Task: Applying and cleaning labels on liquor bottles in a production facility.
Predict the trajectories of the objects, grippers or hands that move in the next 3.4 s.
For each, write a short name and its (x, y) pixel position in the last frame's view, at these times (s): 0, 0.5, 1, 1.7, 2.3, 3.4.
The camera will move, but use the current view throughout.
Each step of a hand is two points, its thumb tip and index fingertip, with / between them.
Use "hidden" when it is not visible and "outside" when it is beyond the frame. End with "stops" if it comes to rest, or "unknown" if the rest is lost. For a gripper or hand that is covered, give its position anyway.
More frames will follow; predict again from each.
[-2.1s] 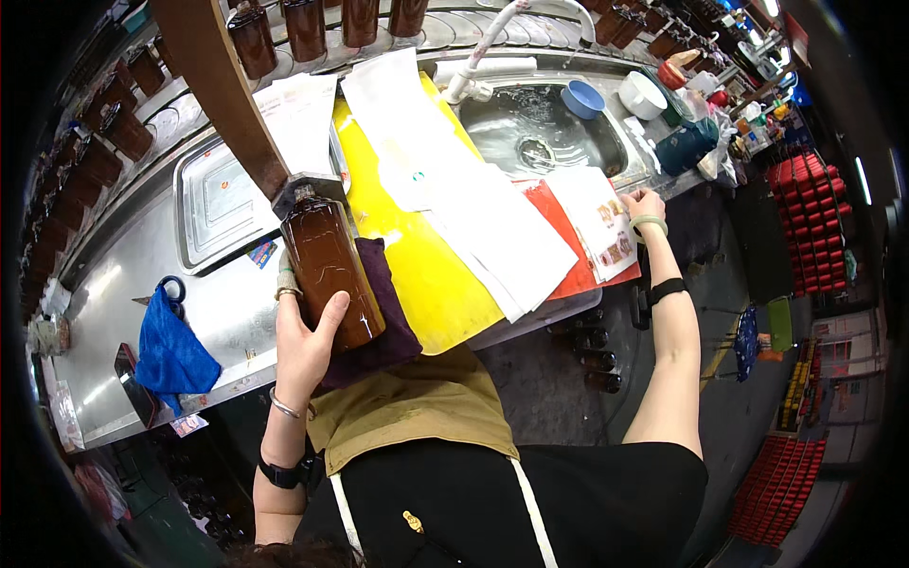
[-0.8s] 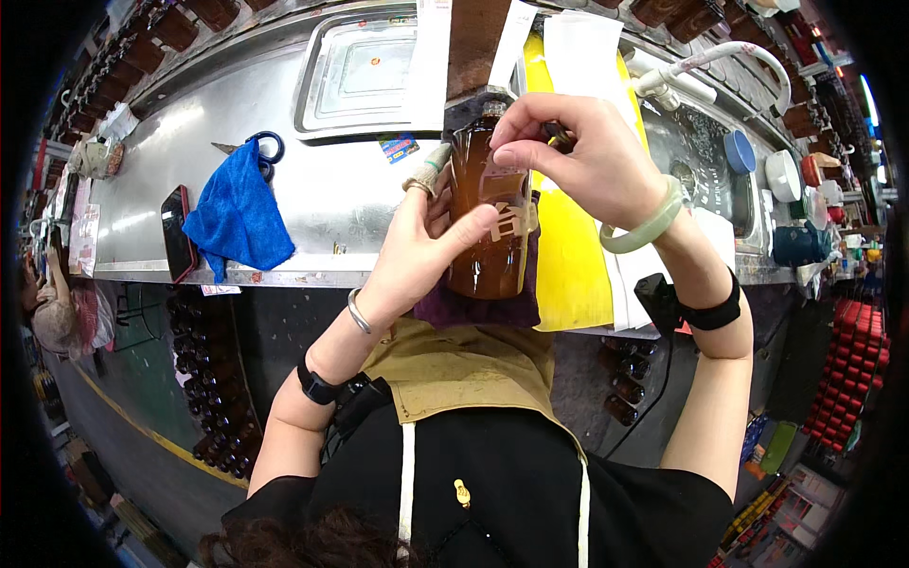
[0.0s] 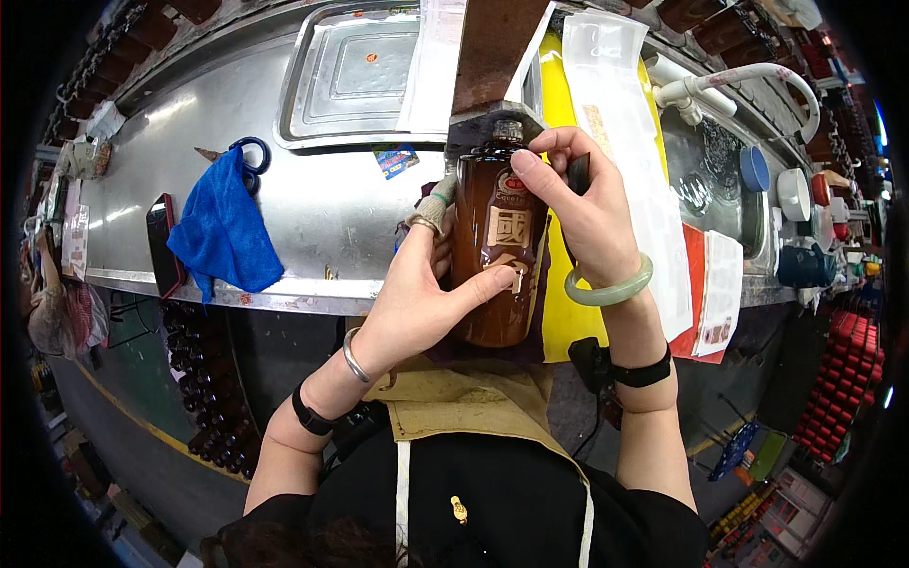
dark green scraper card: (578, 175) (582, 180) (574, 246) (575, 246) (575, 245) (581, 228)
left hand: (511, 273)/(461, 185) (506, 266)/(460, 184) (494, 227)/(460, 173) (492, 227)/(460, 172) (492, 223)/(462, 174) (509, 238)/(467, 171)
right hand: (510, 162)/(526, 151) (526, 156)/(532, 145) (520, 232)/(547, 174) (521, 232)/(546, 174) (521, 228)/(545, 173) (590, 216)/(581, 163)

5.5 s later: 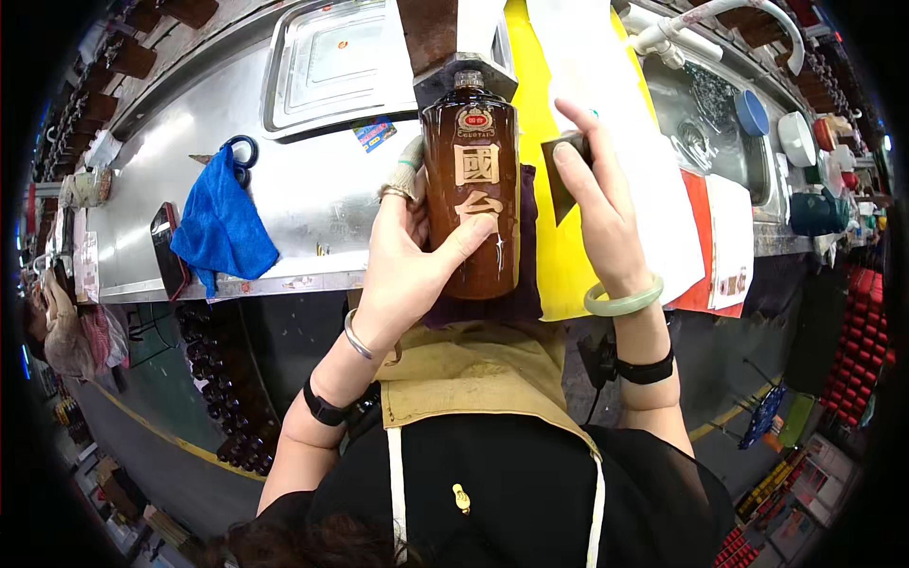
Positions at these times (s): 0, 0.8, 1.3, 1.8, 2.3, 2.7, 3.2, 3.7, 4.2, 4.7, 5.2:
dark green scraper card: (564, 170) (450, 265) (533, 163) (565, 163) (493, 110) (455, 65) (469, 61) (589, 181) (572, 163) (450, 107) (440, 164)
left hand: (486, 216)/(431, 142) (467, 359)/(419, 178) (471, 255)/(449, 183) (468, 251)/(507, 200) (448, 251)/(420, 137) (350, 304)/(376, 142) (348, 292)/(381, 146) (500, 211)/(461, 110) (508, 189)/(463, 106) (395, 187)/(404, 122) (315, 211)/(371, 144)
right hand: (549, 157)/(557, 105) (507, 259)/(495, 225) (530, 159)/(551, 127) (573, 160)/(583, 132) (548, 132)/(522, 107) (474, 89)/(458, 65) (513, 95)/(485, 73) (604, 170)/(619, 131) (588, 145)/(591, 113) (514, 133)/(467, 110) (498, 204)/(462, 194)

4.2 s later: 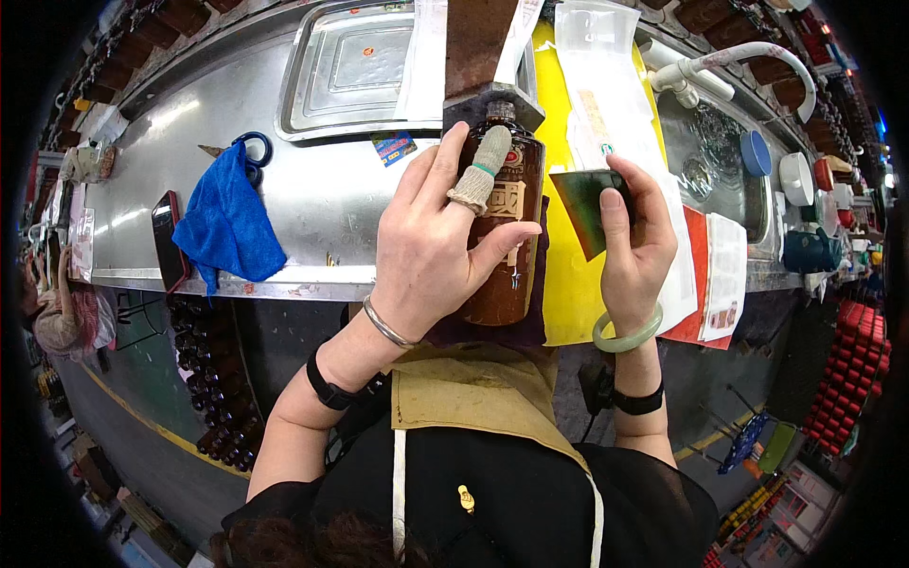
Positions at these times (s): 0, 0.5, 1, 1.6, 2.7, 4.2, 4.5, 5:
dark green scraper card: (588, 207) (481, 145) (466, 201) (568, 240) hidden (580, 278) stops
band label with round green emblem: (605, 148) (605, 148) (605, 148) (605, 148) (658, 166) (501, 274) stops
left hand: (526, 228)/(491, 143) (424, 222)/(428, 150) (339, 236)/(392, 167) (512, 349)/(509, 238) (330, 274)/(396, 191) (434, 258)/(440, 226) (446, 268)/(439, 229) (452, 269)/(441, 235)
right hand: (605, 192)/(610, 161) (539, 176)/(499, 152) (517, 244)/(486, 233) (601, 248)/(587, 231) (677, 171)/(675, 173) (532, 273)/(536, 273) stops

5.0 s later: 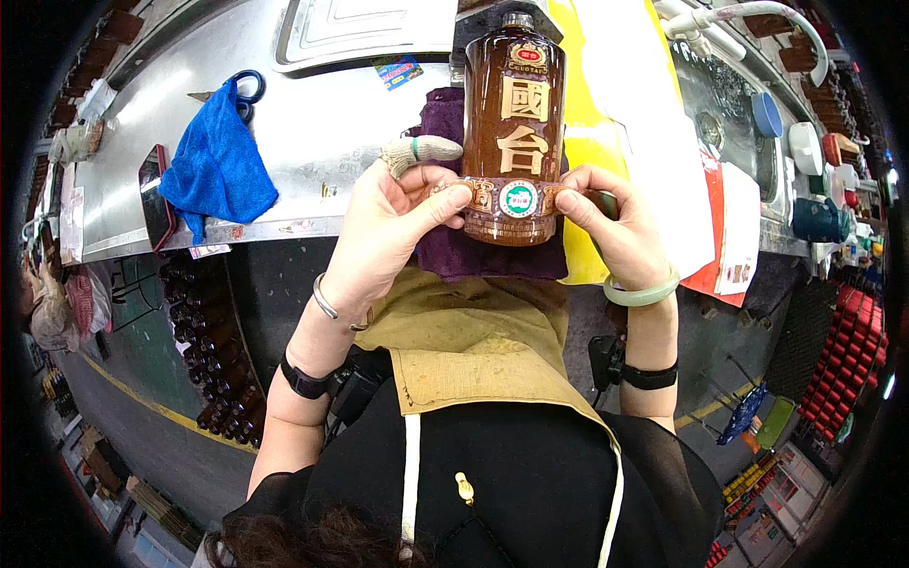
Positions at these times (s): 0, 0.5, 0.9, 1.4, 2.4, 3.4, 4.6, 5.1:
dark green scraper card: (604, 204) (602, 204) (604, 205) (603, 205) (601, 204) (602, 237) (606, 209) (571, 213)
gold character decal with red crest: (524, 108) (524, 108) (524, 108) (524, 108) (524, 108) (524, 108) (477, 97) hidden
band label with round green emblem: (518, 199) (518, 198) (517, 199) (517, 198) (514, 199) (516, 200) (507, 194) (491, 201)
left hand: (463, 190)/(450, 158) (461, 192)/(447, 160) (461, 191)/(446, 159) (463, 191)/(445, 159) (460, 193)/(445, 149) (420, 179)/(393, 129) (493, 224)/(489, 160) (482, 234)/(468, 183)
right hand: (553, 196)/(555, 201) (553, 195)/(554, 201) (551, 196)/(554, 201) (551, 197)/(553, 199) (549, 197)/(550, 200) (520, 261)/(582, 146) (543, 197)/(573, 133) (495, 207)/(554, 148)

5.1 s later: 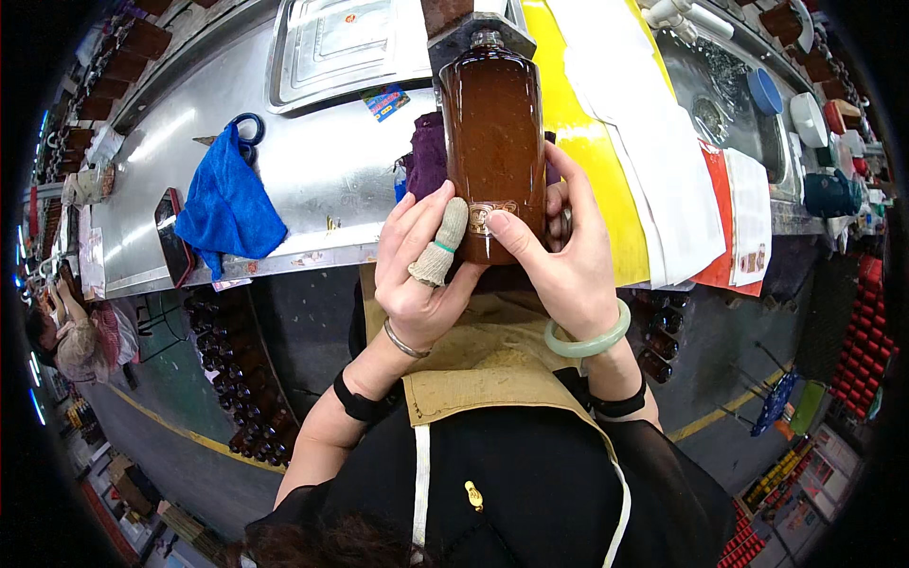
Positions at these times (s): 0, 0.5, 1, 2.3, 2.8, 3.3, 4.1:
dark green scraper card: (565, 223) (570, 227) (607, 180) (592, 220) (570, 229) (575, 229) (575, 213)
band label with round green emblem: (486, 219) (489, 219) (492, 221) (508, 218) (514, 217) stops
left hand: (482, 251)/(460, 204) (482, 250)/(470, 206) (513, 252)/(527, 208) (508, 235)/(446, 146) (501, 216)/(453, 149) (507, 219)/(452, 146) (511, 206)/(456, 141)
right hand: (488, 226)/(545, 159) (499, 220)/(540, 158) (623, 179)/(628, 135) (607, 208)/(608, 182) (584, 213)/(582, 185) (577, 206)/(574, 181) (524, 213)/(555, 194)

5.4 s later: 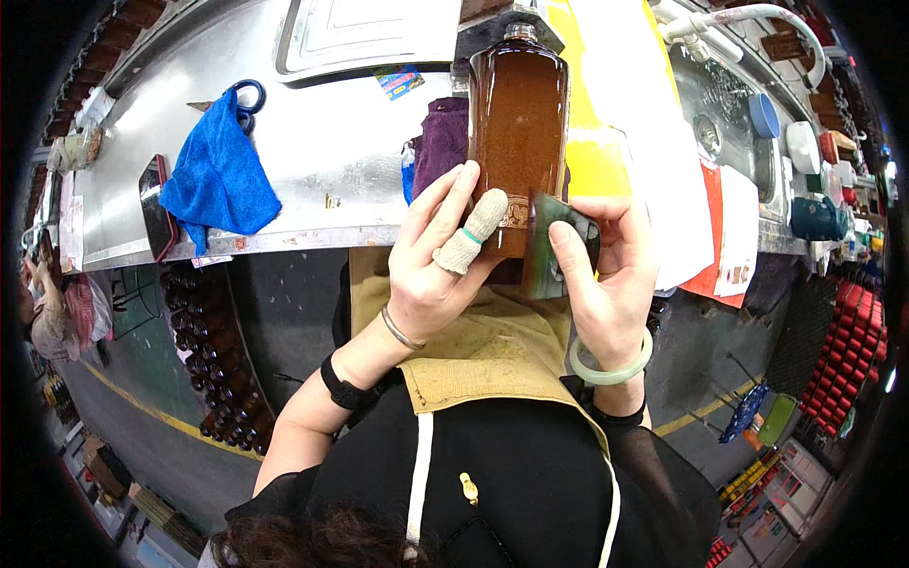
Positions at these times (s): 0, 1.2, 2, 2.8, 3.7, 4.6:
dark green scraper card: (554, 247) (603, 226) (590, 230) (587, 232) (560, 277) (573, 274)
gold character decal with red crest: hidden (529, 118) (511, 120) (492, 111) stops
band label with round green emblem: (516, 213) (522, 207) (506, 211) (489, 204) stops
left hand: (486, 246)/(497, 192) (488, 227)/(459, 150) (521, 273)/(483, 160) (502, 244)/(475, 151) (526, 239)/(470, 137) (503, 264)/(522, 239)
right hand: (553, 227)/(571, 205) (629, 221)/(633, 195) (545, 223)/(552, 201) (534, 242)/(544, 193) (561, 256)/(564, 233) (586, 286)/(585, 269)

